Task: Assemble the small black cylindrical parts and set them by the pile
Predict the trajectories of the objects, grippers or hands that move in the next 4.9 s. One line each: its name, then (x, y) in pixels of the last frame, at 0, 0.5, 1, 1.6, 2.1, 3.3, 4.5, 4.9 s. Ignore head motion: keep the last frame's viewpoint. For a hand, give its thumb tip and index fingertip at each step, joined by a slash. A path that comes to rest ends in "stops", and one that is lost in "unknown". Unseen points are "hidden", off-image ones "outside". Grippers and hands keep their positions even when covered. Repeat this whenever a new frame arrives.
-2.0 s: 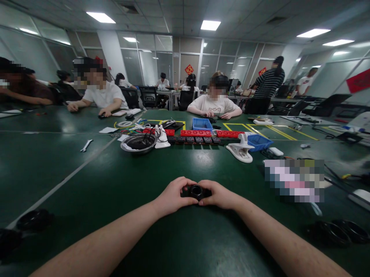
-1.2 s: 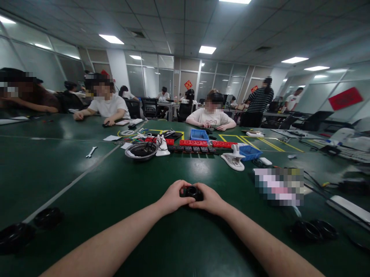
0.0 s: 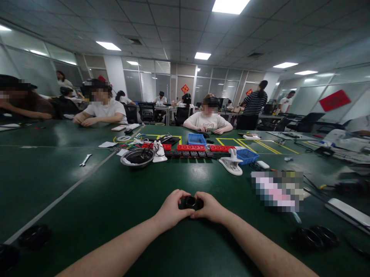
right hand: (192, 219)/(196, 206) (187, 214)/(190, 198) (190, 216)/(189, 205) (191, 214)/(190, 204) (192, 217)/(193, 207) (193, 222)/(191, 210) stops

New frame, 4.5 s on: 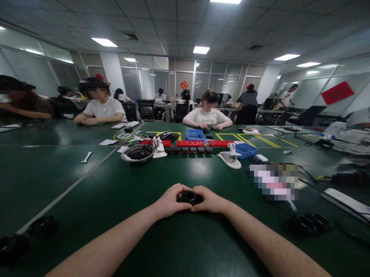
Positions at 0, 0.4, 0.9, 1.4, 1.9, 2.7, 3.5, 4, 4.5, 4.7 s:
left hand: (192, 207)/(192, 193) (191, 207)/(192, 193) (192, 206)/(191, 193) (192, 198)/(188, 188) (191, 208)/(191, 195) (194, 207)/(190, 194) (195, 213)/(192, 200) (194, 212)/(194, 196) (194, 205)/(191, 193) (193, 199)/(188, 189)
right hand: (191, 212)/(191, 201) (193, 211)/(189, 201) (192, 210)/(193, 200) (186, 200)/(192, 193) (192, 213)/(190, 202) (191, 211)/(194, 200) (194, 218)/(192, 205) (195, 218)/(190, 204) (189, 211)/(192, 198) (187, 201)/(193, 194)

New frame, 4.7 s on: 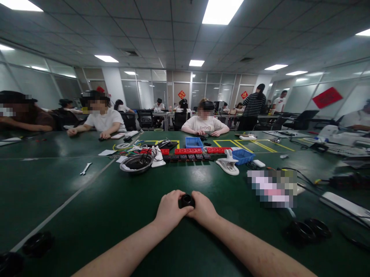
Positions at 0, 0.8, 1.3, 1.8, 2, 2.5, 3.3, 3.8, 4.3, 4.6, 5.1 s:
left hand: (191, 208)/(186, 197) (189, 219)/(190, 205) (189, 219)/(190, 205) (193, 221)/(189, 206) (192, 216)/(186, 204) (190, 216)/(188, 204) (190, 218)/(190, 204) (192, 217)/(190, 204) (190, 210)/(186, 199) (188, 217)/(189, 203) (188, 218)/(189, 203)
right hand: (186, 210)/(191, 202) (191, 224)/(189, 212) (192, 224)/(188, 212) (190, 225)/(192, 209) (186, 221)/(192, 208) (189, 224)/(187, 207) (192, 222)/(189, 211) (191, 222)/(191, 209) (185, 215)/(188, 202) (190, 224)/(189, 210) (192, 222)/(188, 211)

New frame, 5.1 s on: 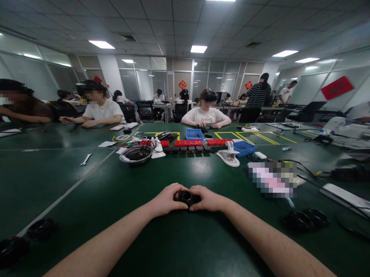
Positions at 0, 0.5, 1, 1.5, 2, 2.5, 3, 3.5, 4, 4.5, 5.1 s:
left hand: (187, 208)/(189, 193) (189, 208)/(188, 194) (190, 198)/(185, 189) (187, 208)/(188, 194) (187, 208)/(188, 194) (189, 207)/(187, 194) (190, 200)/(186, 191) (189, 206)/(189, 194) (188, 207)/(189, 193) (191, 202)/(186, 191) (189, 208)/(189, 194)
right hand: (191, 212)/(187, 201) (190, 212)/(190, 200) (184, 201)/(190, 192) (190, 214)/(189, 202) (191, 213)/(187, 202) (188, 212)/(190, 199) (183, 204)/(188, 192) (191, 211)/(188, 200) (191, 209)/(187, 200) (185, 206)/(191, 195) (191, 212)/(188, 200)

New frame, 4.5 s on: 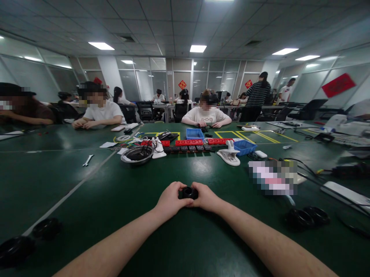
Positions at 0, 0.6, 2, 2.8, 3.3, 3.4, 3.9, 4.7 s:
right hand: (187, 205)/(192, 194) (192, 211)/(189, 199) (185, 202)/(192, 194) (191, 210)/(189, 199) (191, 209)/(191, 199) (191, 210)/(191, 199) (185, 201)/(191, 192) (191, 209)/(189, 199)

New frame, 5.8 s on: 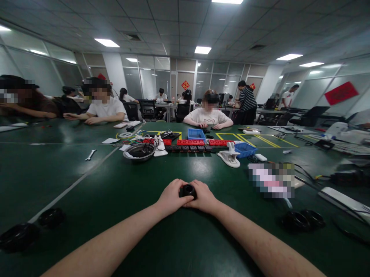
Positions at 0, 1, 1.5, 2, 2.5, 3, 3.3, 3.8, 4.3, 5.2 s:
left hand: (191, 199)/(188, 189) (192, 207)/(193, 192) (192, 199)/(188, 189) (188, 203)/(189, 190) (188, 204)/(190, 190) (189, 204)/(190, 191) (191, 200)/(187, 190) (190, 206)/(189, 193) (190, 206)/(190, 192) (192, 200)/(187, 189)
right hand: (185, 205)/(189, 191) (193, 211)/(188, 200) (187, 203)/(192, 194) (187, 209)/(189, 196) (190, 209)/(188, 197) (191, 209)/(191, 198) (187, 204)/(191, 195) (188, 210)/(189, 197) (190, 209)/(189, 199) (186, 204)/(192, 194)

